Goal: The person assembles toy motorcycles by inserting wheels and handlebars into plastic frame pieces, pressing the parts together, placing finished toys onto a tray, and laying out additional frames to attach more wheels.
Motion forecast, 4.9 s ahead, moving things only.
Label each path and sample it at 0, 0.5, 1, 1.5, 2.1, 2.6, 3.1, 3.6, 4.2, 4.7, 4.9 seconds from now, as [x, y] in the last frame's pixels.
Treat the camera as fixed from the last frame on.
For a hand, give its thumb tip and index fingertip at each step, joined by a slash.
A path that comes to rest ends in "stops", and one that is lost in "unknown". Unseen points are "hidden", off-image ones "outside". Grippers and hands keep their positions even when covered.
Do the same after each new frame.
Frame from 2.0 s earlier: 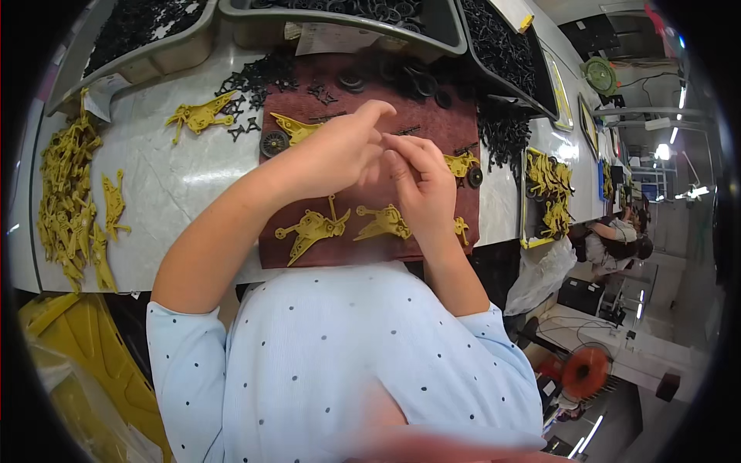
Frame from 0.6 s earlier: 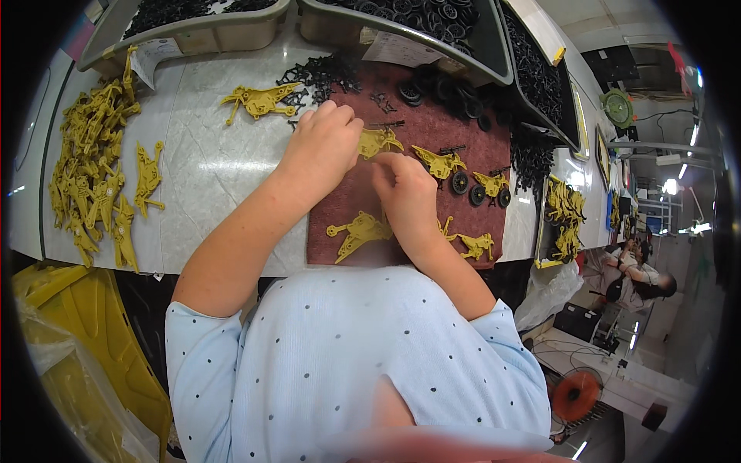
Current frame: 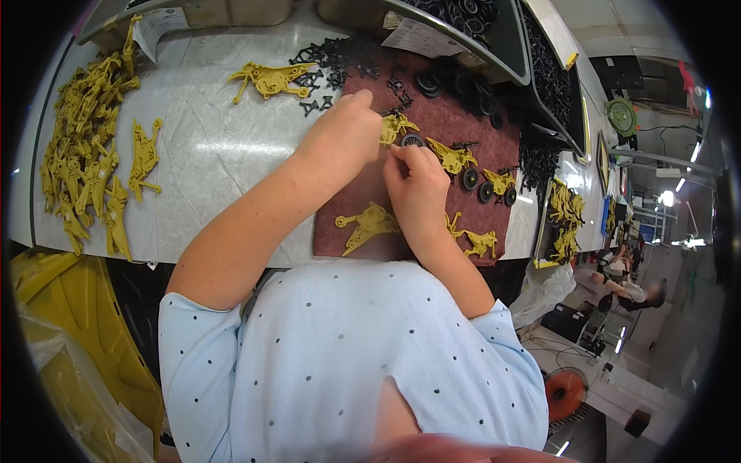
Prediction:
yellow toy motorcycle with black wheels: [394, 127] [391, 124] [395, 129] [428, 145] [440, 143] [423, 132] [417, 130] [415, 131] [417, 126] [413, 124] [412, 121]
yellow plastic frame half: [370, 225] [370, 225] [370, 225] [368, 219] [390, 140] [385, 130] stops
left hand: [366, 142]/[363, 128] [367, 141]/[365, 129] [361, 142]/[369, 121] [366, 153]/[374, 120] [360, 161]/[386, 125] [361, 142]/[375, 113] [360, 144]/[373, 116] [362, 146]/[377, 119] [363, 142]/[377, 124] [369, 136]/[375, 130] [365, 136]/[374, 128]
right hand: [390, 155]/[394, 152] [391, 154]/[396, 153] [388, 172]/[395, 162] [397, 232]/[389, 209] [411, 129]/[404, 130] [393, 133]/[404, 114] [385, 137]/[399, 112] [377, 143]/[394, 110] [374, 136]/[401, 106] [372, 140]/[398, 111] [376, 136]/[400, 112]

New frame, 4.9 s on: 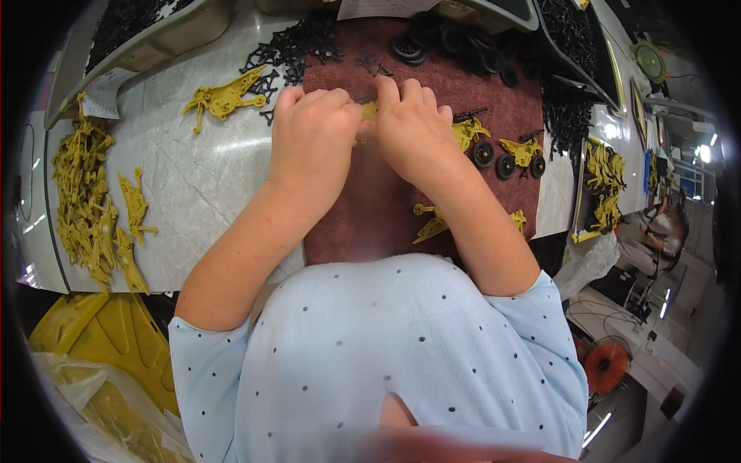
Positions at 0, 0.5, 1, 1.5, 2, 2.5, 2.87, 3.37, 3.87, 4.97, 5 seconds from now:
yellow toy motorcycle with black wheels: [368, 112] [370, 114] [367, 115] [363, 114] [365, 105] [369, 103] [374, 99] [373, 96] [360, 110] [378, 141] [379, 142]
yellow plastic frame half: [368, 112] [370, 114] [367, 115] [361, 113] [364, 105] [367, 102] [373, 98] [372, 96] [357, 111] [376, 143] [377, 144]
left hand: [345, 127]/[353, 116] [349, 133]/[356, 109] [348, 129]/[353, 117] [343, 128]/[346, 110] [348, 130]/[349, 100] [349, 121]/[350, 96] [354, 119]/[360, 97] [354, 116]/[362, 101] [345, 123]/[340, 89] [354, 154]/[353, 123] [359, 154]/[355, 120]
right hand: [363, 121]/[387, 88] [370, 117]/[403, 89] [374, 116]/[395, 109] [365, 114]/[387, 109] [360, 118]/[391, 89] [352, 114]/[394, 87] [355, 112]/[392, 86] [363, 109]/[392, 88] [364, 117]/[374, 97] [390, 144]/[380, 125] [393, 143]/[382, 123]

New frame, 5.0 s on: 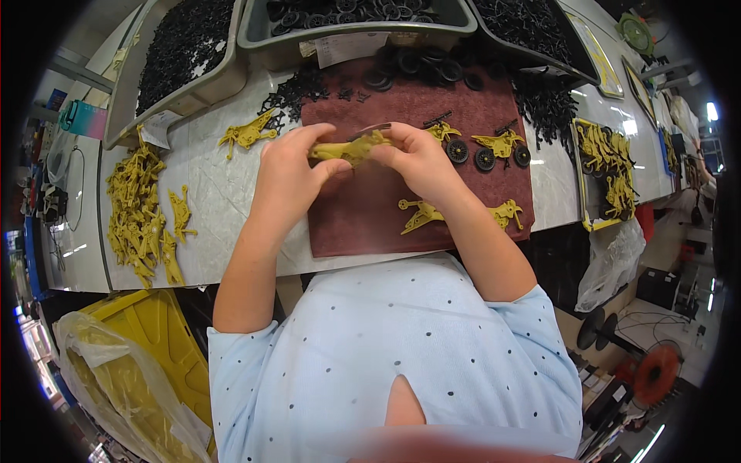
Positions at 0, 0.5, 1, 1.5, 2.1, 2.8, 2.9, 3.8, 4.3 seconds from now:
yellow toy motorcycle with black wheels: [352, 149] [357, 156] [352, 159] [336, 153] [341, 147] stops
yellow plastic frame half: [352, 152] [357, 157] [352, 159] [336, 153] [341, 147] stops
yellow plastic frame half: [421, 213] [421, 213] [421, 213] [428, 208] [447, 167] [435, 139] stops
left hand: [342, 162]/[335, 137] [342, 167]/[336, 150] [332, 160]/[331, 153] [317, 152]/[318, 148] [424, 205]/[442, 166] [412, 153]/[422, 129] [412, 154]/[422, 130] [410, 153]/[418, 132] [413, 154]/[416, 136]
right hand: [371, 152]/[363, 139] [380, 130]/[385, 129] [381, 114]/[382, 110] [441, 217]/[441, 188] [458, 178]/[453, 164] [438, 144]/[434, 122] [437, 145]/[434, 125] [427, 148]/[432, 125] [423, 143]/[440, 119]

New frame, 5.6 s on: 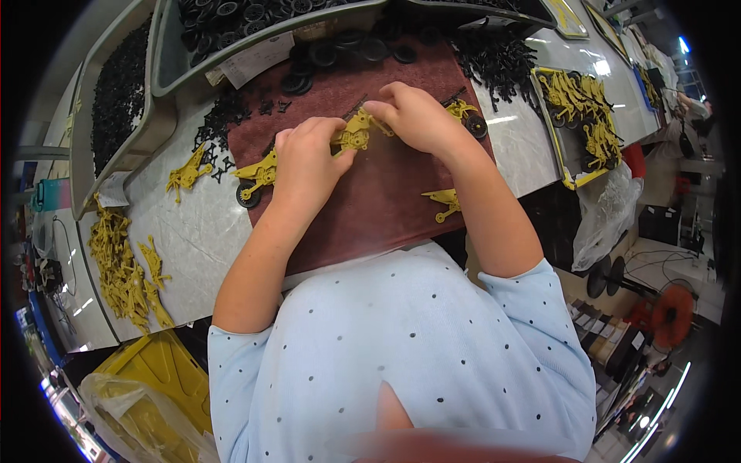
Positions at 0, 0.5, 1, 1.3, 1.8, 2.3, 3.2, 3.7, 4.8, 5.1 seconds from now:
yellow toy motorcycle with black wheels: [357, 133] [353, 144] [335, 144] [342, 148] [329, 169] [339, 155] [388, 147] [334, 133] [338, 129] [338, 129]
yellow plastic frame half: [357, 133] [353, 144] [335, 144] [342, 148] [329, 171] [339, 155] [388, 147] [334, 133] [338, 129] [338, 129]
yellow plastic frame half: [446, 201] [446, 201] [446, 201] [446, 201] [446, 201] [446, 201] [446, 201] [446, 201] [488, 110] [478, 108]
left hand: [344, 152]/[340, 125] [359, 171]/[342, 139] [346, 167]/[342, 143] [347, 173]/[342, 147] [345, 181]/[336, 155] [342, 169]/[340, 141] [384, 173]/[387, 149] [315, 144]/[319, 115] [438, 134]/[453, 109] [433, 131]/[444, 107]
right hand: [363, 117]/[384, 99] [366, 133]/[368, 121] [377, 160]/[355, 138] [356, 178]/[357, 145] [355, 190]/[352, 167] [356, 195]/[359, 157] [397, 170]/[411, 148] [476, 156]/[478, 133] [468, 122]/[468, 97] [461, 121]/[461, 98]

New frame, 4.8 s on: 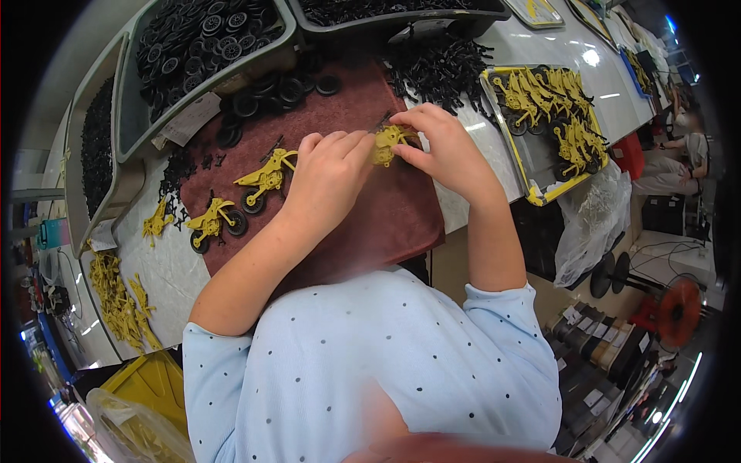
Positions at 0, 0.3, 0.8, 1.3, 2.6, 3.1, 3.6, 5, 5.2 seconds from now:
yellow toy motorcycle with black wheels: [387, 140] [384, 140] [381, 141] [381, 141] [380, 140] [377, 142] [384, 140] [361, 185] [365, 171]
yellow plastic frame half: [386, 146] [383, 144] [379, 143] [380, 142] [379, 140] [375, 140] [382, 138] [360, 190] [363, 176]
left hand: [364, 168]/[375, 140] [362, 164]/[370, 138] [363, 169]/[366, 141] [368, 171]/[367, 146] [366, 170]/[366, 152] [370, 163]/[366, 162] [371, 158]/[369, 159] [341, 214]/[328, 194] [340, 213]/[329, 185]
right hand: [400, 148]/[398, 121] [397, 147]/[394, 121] [389, 148]/[392, 122] [388, 147]/[394, 122] [372, 159]/[394, 128] [378, 160]/[396, 131] [377, 161]/[402, 132] [350, 215]/[343, 189] [356, 204]/[347, 180]

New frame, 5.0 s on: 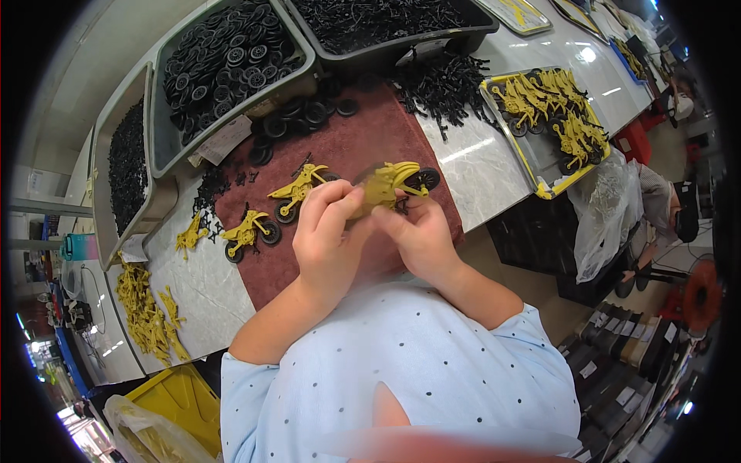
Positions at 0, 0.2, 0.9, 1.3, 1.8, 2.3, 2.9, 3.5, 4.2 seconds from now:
yellow toy motorcycle with black wheels: [384, 188] [387, 176] [373, 174] [376, 175] [378, 171] stops
yellow plastic frame half: [384, 188] [387, 176] [373, 174] [376, 175] [378, 171] stops
small black plastic peg piece: hidden hidden [386, 261] hidden hidden hidden hidden [394, 185] [391, 187]
left hand: [368, 216]/[357, 195] [367, 214]/[357, 188] [358, 185]/[354, 173] [362, 191]/[360, 175] [369, 194]/[365, 171] [371, 191]/[366, 170] stops
right hand: [376, 213]/[369, 193] [381, 205]/[372, 187] [395, 181]/[385, 183] [391, 259]/[383, 239] [398, 216]/[399, 210] [407, 191]/[399, 183] [406, 193]/[403, 182] [396, 192]/[397, 183] [398, 194]/[398, 184]

